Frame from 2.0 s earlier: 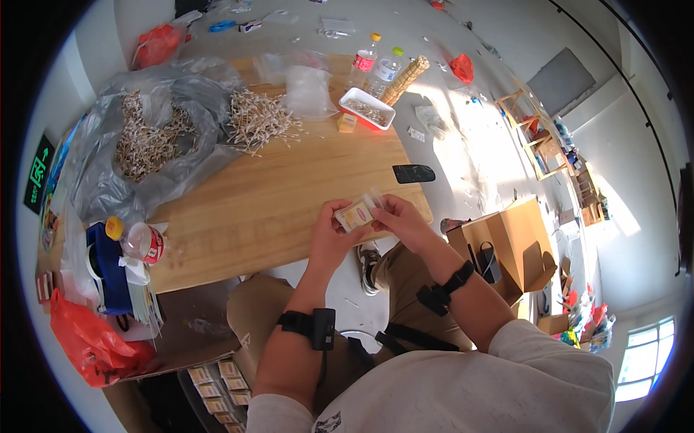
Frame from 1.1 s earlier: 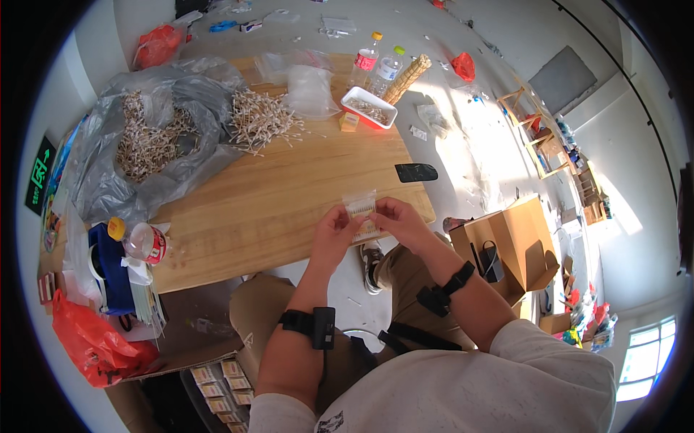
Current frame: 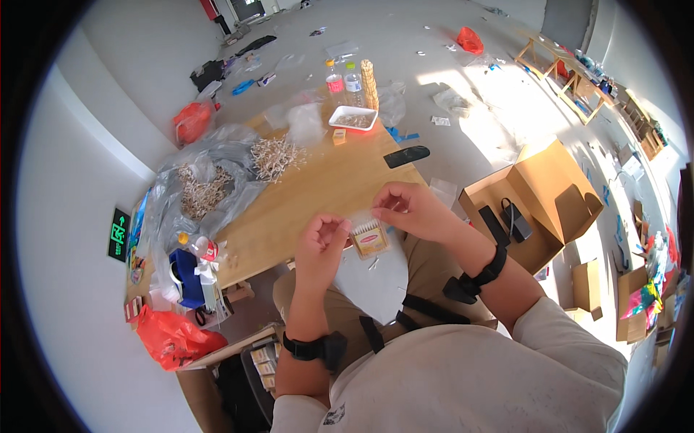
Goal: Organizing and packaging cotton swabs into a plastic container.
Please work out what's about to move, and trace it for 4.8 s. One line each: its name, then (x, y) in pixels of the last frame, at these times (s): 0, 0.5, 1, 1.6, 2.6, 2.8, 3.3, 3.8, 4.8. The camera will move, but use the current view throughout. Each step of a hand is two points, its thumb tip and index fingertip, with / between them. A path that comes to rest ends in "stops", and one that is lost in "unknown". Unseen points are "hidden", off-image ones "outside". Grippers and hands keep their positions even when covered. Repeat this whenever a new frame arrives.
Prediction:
filled cotton swab packet with yellow label: (369, 237) (379, 257) (367, 271) (359, 280) (330, 291) (322, 302) (320, 303) (241, 357) (315, 392)
left hand: (344, 224)/(342, 222) (353, 258)/(351, 252) (349, 269)/(347, 264) (350, 277)/(346, 270) (301, 292)/(302, 288) (300, 306)/(300, 295) (311, 317)/(296, 287) (236, 366)/(233, 359) (311, 397)/(304, 392)
right hand: (376, 213)/(377, 211) (392, 242)/(396, 237) (378, 264)/(381, 257) (365, 271)/(368, 264) (352, 293)/(342, 282) (340, 298)/(330, 290) (333, 296)/(324, 287) (377, 246)/(370, 250) (386, 246)/(382, 250)

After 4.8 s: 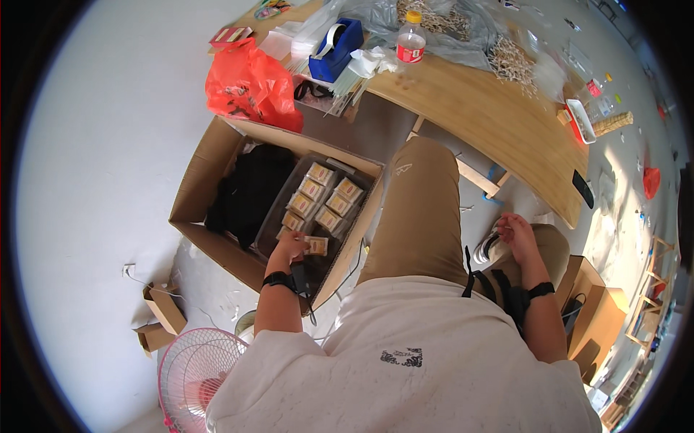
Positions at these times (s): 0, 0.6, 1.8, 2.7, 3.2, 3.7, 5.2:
left hand: (310, 246)/(306, 236) (314, 252)/(311, 246) (321, 249)/(327, 252) (308, 209)/(313, 209) (452, 192)/(475, 186) (575, 127)/(576, 121) (528, 79)/(528, 76)
right hand: (510, 217)/(503, 215) (509, 222)/(502, 221) (511, 233)/(504, 231) (604, 429)/outside unknown

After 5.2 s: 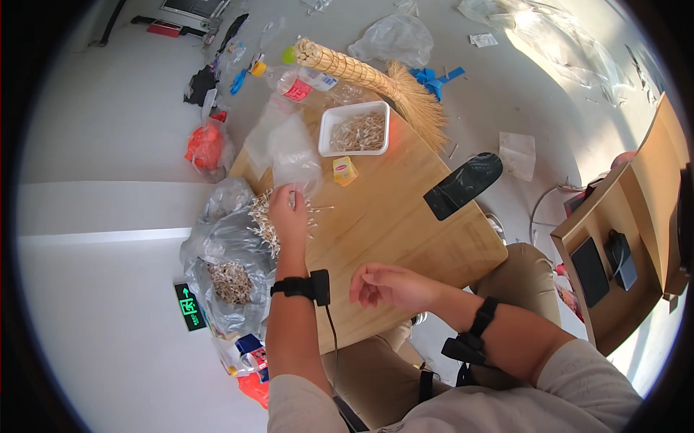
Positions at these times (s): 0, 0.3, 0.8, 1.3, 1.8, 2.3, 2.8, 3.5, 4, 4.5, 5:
small empty clear plastic bag: (295, 180) (291, 224) (364, 323) outside outside outside outside (404, 422) (470, 326) (513, 152) (496, 160)
left hand: (297, 191)/(294, 188) (291, 233)/(289, 225) (362, 319)/(362, 312) (373, 416)/(362, 426) outside (397, 413)/(386, 409) (392, 402)/(387, 396) (406, 387)/(395, 386) (399, 353)/(388, 340) (399, 296)/(397, 290) (386, 290)/(390, 287)
right hand: (365, 274)/(355, 290) (376, 253)/(367, 264) (376, 305)/(377, 299) (386, 415)/(393, 404) (408, 411)/(406, 402) (401, 413)/(370, 415) (412, 426)/(379, 427) (417, 410)/(390, 405) (471, 310)/(457, 283) (521, 167)/(505, 137) (502, 178)/(481, 147)

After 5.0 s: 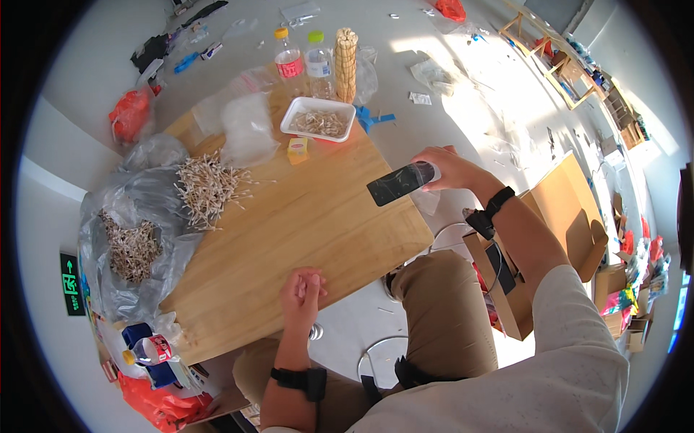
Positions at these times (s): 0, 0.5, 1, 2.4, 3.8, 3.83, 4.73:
small bunch of cotton swabs: hidden hidden hidden (298, 225) (311, 247) (312, 246) (317, 246)
left hand: (314, 275)/(317, 273) (316, 269)/(320, 266) (279, 258)/(286, 252) (269, 251)/(261, 245) (303, 259)/(295, 235) (302, 259)/(294, 236) (313, 255)/(311, 238)
right hand: (427, 191)/(414, 165) (414, 198)/(400, 170) (286, 200)/(264, 181) (305, 222)/(301, 214) (326, 257)/(312, 234) (327, 258)/(314, 234) (332, 224)/(319, 212)

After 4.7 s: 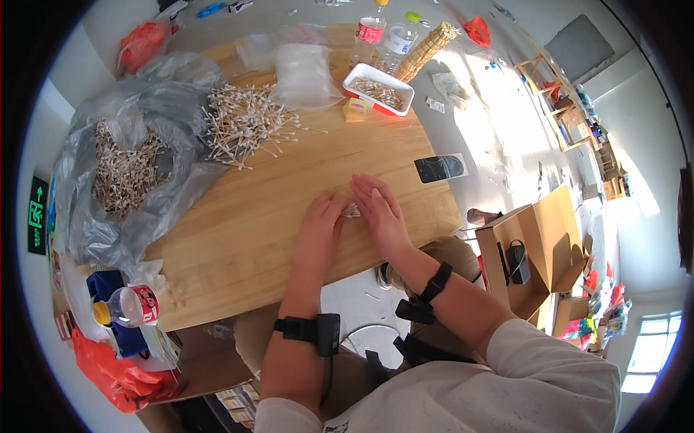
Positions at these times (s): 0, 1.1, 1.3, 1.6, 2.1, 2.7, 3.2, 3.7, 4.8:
small bunch of cotton swabs: (351, 210) (331, 200) (332, 198) (333, 206) (329, 207) (324, 199) (318, 205) (327, 204) (328, 210)
left hand: (342, 218)/(345, 201) (342, 212)/(317, 181) (339, 208)/(322, 179) (324, 216)/(330, 194) (320, 207)/(320, 189) (331, 207)/(306, 176) (302, 209)/(305, 191) (339, 223)/(313, 192) (347, 234)/(318, 200)
right hand: (375, 189)/(360, 176) (375, 215)/(370, 194) stops

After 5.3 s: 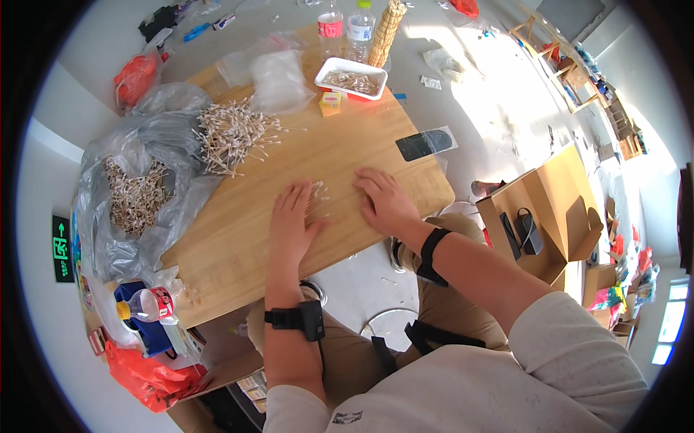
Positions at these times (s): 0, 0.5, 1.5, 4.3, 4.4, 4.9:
left hand: (323, 218)/(305, 181) (322, 216)/(310, 187) (317, 221)/(307, 190) (309, 209)/(305, 195) stops

